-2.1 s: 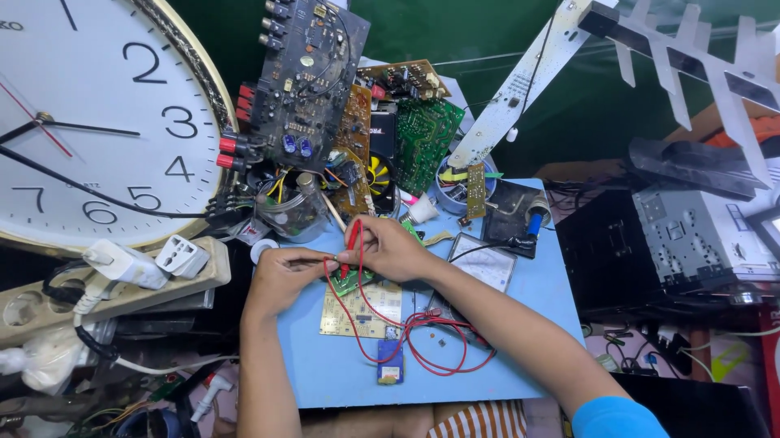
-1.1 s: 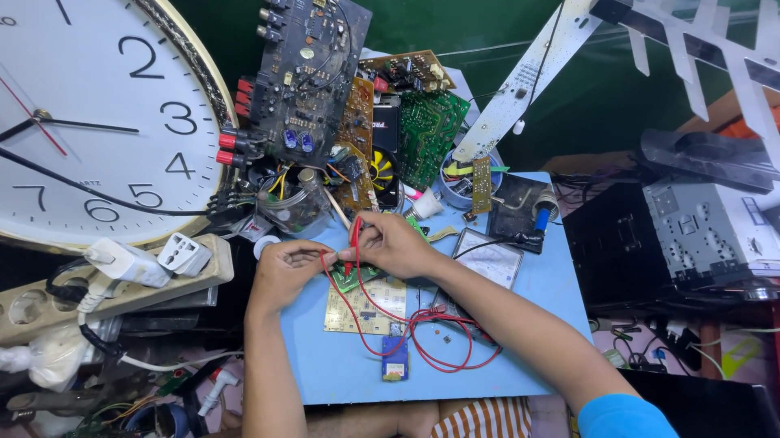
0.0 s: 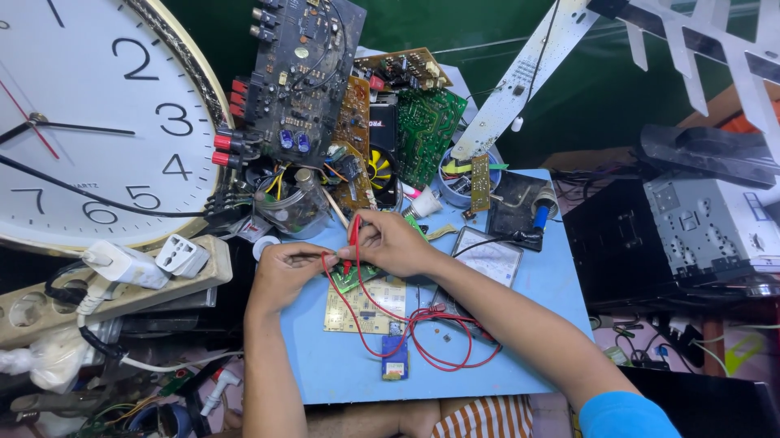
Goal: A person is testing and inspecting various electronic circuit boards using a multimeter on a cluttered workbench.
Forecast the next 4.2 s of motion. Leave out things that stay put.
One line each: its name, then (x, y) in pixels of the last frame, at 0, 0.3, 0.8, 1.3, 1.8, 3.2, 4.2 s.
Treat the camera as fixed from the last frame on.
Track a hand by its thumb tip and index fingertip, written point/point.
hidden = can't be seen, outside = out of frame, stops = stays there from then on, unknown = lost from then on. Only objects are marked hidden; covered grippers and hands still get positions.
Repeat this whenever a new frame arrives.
red multimeter probe: (352, 240) (352, 241) (350, 241) (353, 237) (354, 236) hidden (378, 231)
right hand: (342, 255)/(350, 242) (341, 258)/(347, 243) (341, 258)/(347, 244) (340, 252)/(349, 241) (343, 248)/(351, 237) (342, 304)/(349, 306) (363, 234)/(358, 224)

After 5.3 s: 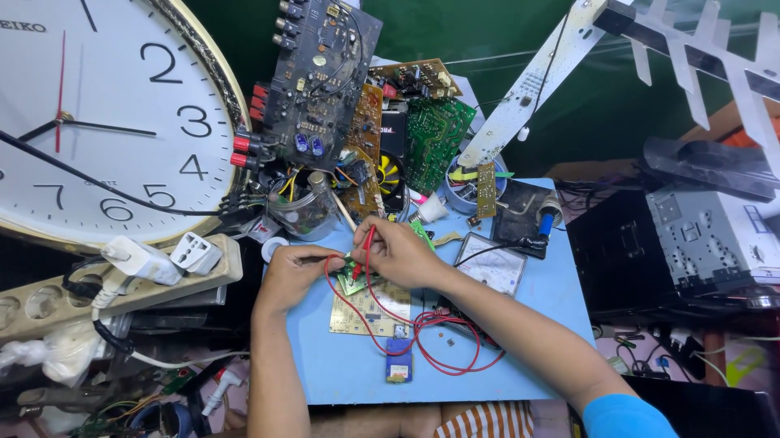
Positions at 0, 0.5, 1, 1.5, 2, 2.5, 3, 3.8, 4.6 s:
right hand: (357, 257)/(357, 245) (356, 255)/(358, 244) (358, 246)/(361, 235) stops

